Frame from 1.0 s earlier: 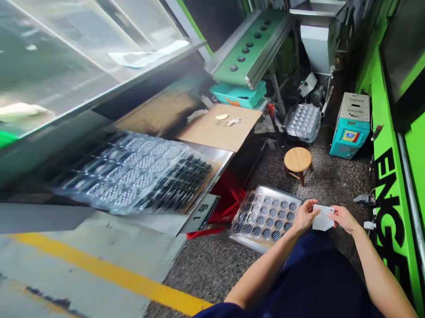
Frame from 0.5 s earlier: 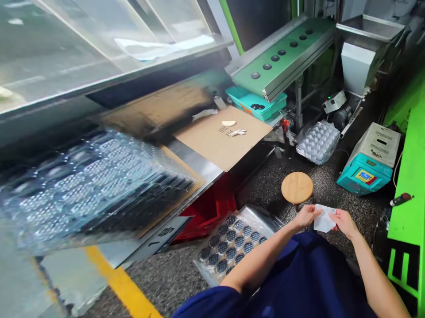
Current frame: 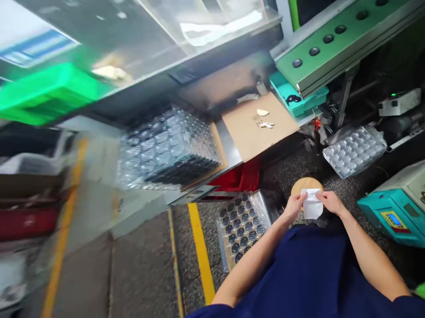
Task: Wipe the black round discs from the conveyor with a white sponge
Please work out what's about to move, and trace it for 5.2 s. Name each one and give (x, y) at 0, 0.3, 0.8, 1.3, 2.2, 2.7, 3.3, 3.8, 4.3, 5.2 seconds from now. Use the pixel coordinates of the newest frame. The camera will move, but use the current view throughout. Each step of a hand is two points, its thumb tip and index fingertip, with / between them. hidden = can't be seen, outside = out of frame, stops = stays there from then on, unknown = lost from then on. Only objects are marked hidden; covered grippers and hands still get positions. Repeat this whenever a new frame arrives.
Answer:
white paper slip: (312, 204) (308, 181) (269, 168) (242, 167) (271, 166) (276, 163) (279, 161) (278, 161) (278, 161) (271, 165)
small white printed label: hidden hidden hidden hidden (275, 156) (276, 156) (277, 155) (276, 157) (275, 157) (282, 151)
left hand: (308, 192)/(310, 199) (301, 169)/(305, 173) (262, 159)/(269, 165) (231, 158)/(242, 163) (270, 165)/(270, 166) (270, 158)/(275, 163) (273, 159)/(274, 158) (274, 160)/(274, 158) (273, 160)/(274, 158) (267, 168)/(270, 167)
right hand: (316, 195)/(321, 204) (314, 168)/(313, 171) (269, 164)/(275, 170) (238, 154)/(247, 158) (274, 154)/(278, 155) (279, 160)/(281, 160) (277, 155)/(280, 156) (275, 156)/(279, 157) (275, 156)/(279, 157) (283, 149)/(286, 150)

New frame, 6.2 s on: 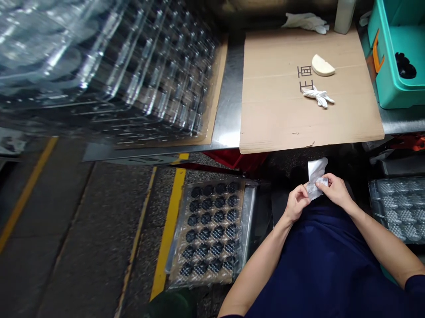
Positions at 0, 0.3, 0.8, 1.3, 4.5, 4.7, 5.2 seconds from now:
white paper slip: (317, 170) (314, 174) (319, 181) (345, 195) hidden hidden hidden
black round disc: hidden hidden hidden hidden outside outside (285, 60)
left hand: (313, 198)/(306, 198) (314, 184)/(304, 180) (318, 183)/(317, 180) (345, 188)/(339, 182) outside outside (279, 48)/(295, 46)
right hand: (316, 184)/(320, 183) (314, 186)/(328, 164) (324, 183)/(321, 183) (362, 187)/(354, 186) (319, 73)/(321, 66) (318, 74)/(321, 67) (324, 74)/(326, 67)

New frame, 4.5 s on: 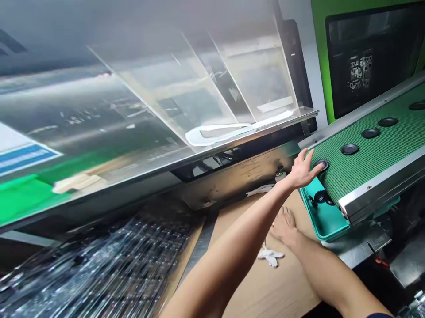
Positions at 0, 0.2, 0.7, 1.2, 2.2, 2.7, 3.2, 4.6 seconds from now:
white half-round sponge: hidden hidden (274, 216) (277, 208) stops
small crumpled white cloth: (270, 256) (270, 256) (270, 256) (263, 249) (285, 161) (281, 165) (260, 171) (251, 224)
black round disc: (322, 165) (317, 161) (238, 234) (241, 232) (242, 232) (242, 233) (241, 229) (245, 232)
left hand: (323, 167)/(316, 153) (328, 164)/(319, 161) (232, 227)/(244, 220) (233, 225)/(244, 220) (233, 223)/(246, 220) (233, 223)/(246, 220) (233, 226)/(243, 220) (240, 227)/(244, 223)
right hand: (270, 222)/(271, 213) (270, 221)/(272, 212) (275, 219)/(276, 211) (264, 249)/(266, 249) (279, 163)/(281, 161) (280, 165)/(280, 167) (255, 172)/(261, 170) (248, 231)/(247, 234)

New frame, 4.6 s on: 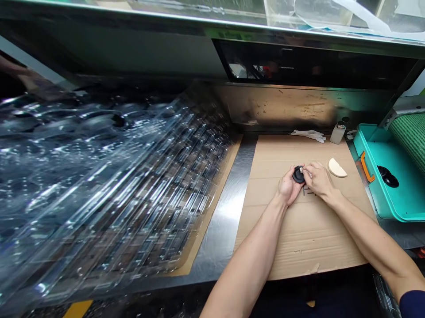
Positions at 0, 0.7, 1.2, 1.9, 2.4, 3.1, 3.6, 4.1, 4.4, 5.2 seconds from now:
white half-round sponge: (337, 168) (337, 168) (337, 168) (337, 168) (337, 168) (337, 168) (337, 168) (337, 168) (328, 170) (299, 176)
small crumpled white cloth: (303, 170) (303, 170) (310, 168) (322, 166) (319, 173) (314, 177) (315, 176) (315, 177) (333, 166) (333, 185)
black round disc: (299, 175) (299, 175) (303, 166) (297, 172) (304, 178) (308, 183) (310, 184) (309, 182) (294, 174) (303, 171)
left hand: (293, 167)/(301, 166) (296, 169)/(304, 167) (298, 167)/(307, 165) (289, 167)/(299, 163) (296, 166)/(312, 174) (306, 168)/(316, 180) (308, 169)/(316, 184) (307, 168)/(316, 180) (287, 169)/(305, 168) (298, 167)/(305, 166)
right hand: (301, 175)/(298, 177) (303, 176)/(298, 175) (303, 178)/(301, 175) (319, 165)/(318, 164) (314, 171)/(312, 171) (311, 176)/(309, 177) (312, 176)/(310, 177) (312, 177)/(310, 178) (327, 164)/(325, 164) (301, 182)/(299, 175)

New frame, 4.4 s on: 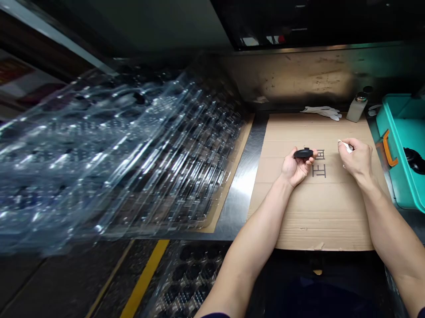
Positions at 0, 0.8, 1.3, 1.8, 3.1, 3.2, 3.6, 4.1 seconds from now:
white half-round sponge: (339, 151) (307, 156) (312, 152) (320, 153) (310, 158) (313, 158) (336, 144) (354, 143)
small crumpled white cloth: (347, 147) (346, 167) stops
black round disc: (303, 154) (313, 151) (313, 145) (312, 149) (312, 150) (308, 151) (305, 150) (298, 146)
left hand: (296, 148)/(315, 148) (307, 146)/(315, 145) (306, 146)/(319, 144) (308, 142)/(314, 140) (304, 146)/(318, 145) (302, 146)/(315, 145) (296, 146)/(307, 141) (287, 140)/(305, 140)
right hand: (340, 144)/(338, 144) (309, 162)/(308, 155) (312, 161)/(311, 152) (316, 161)/(318, 149) (309, 162)/(312, 148) (311, 163)/(312, 149) (331, 148)/(338, 137) (349, 143)/(359, 136)

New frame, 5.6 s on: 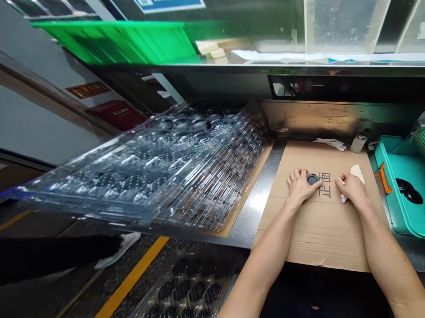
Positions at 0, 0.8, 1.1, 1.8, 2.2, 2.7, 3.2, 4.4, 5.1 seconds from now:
white half-round sponge: (357, 173) (361, 176) (359, 174) (354, 169) (329, 176) (326, 179) (333, 179) (355, 175) (356, 172)
small crumpled white cloth: (343, 190) (352, 196) (352, 196) (352, 196) (352, 196) (352, 196) (352, 196) (352, 196) (346, 173)
black round disc: (312, 179) (287, 203) stops
black round disc: hidden outside outside (319, 175) (322, 179) (319, 176) (322, 178) (319, 178) (323, 178)
left hand: (323, 180)/(311, 172) (396, 170)/(391, 164) outside (318, 168)/(323, 168) (322, 172)/(329, 173) (317, 169)/(325, 170) (318, 170)/(327, 172) (312, 169)/(329, 172) (316, 165)/(326, 170)
right hand: (338, 180)/(341, 182) (351, 179)/(351, 175) unknown

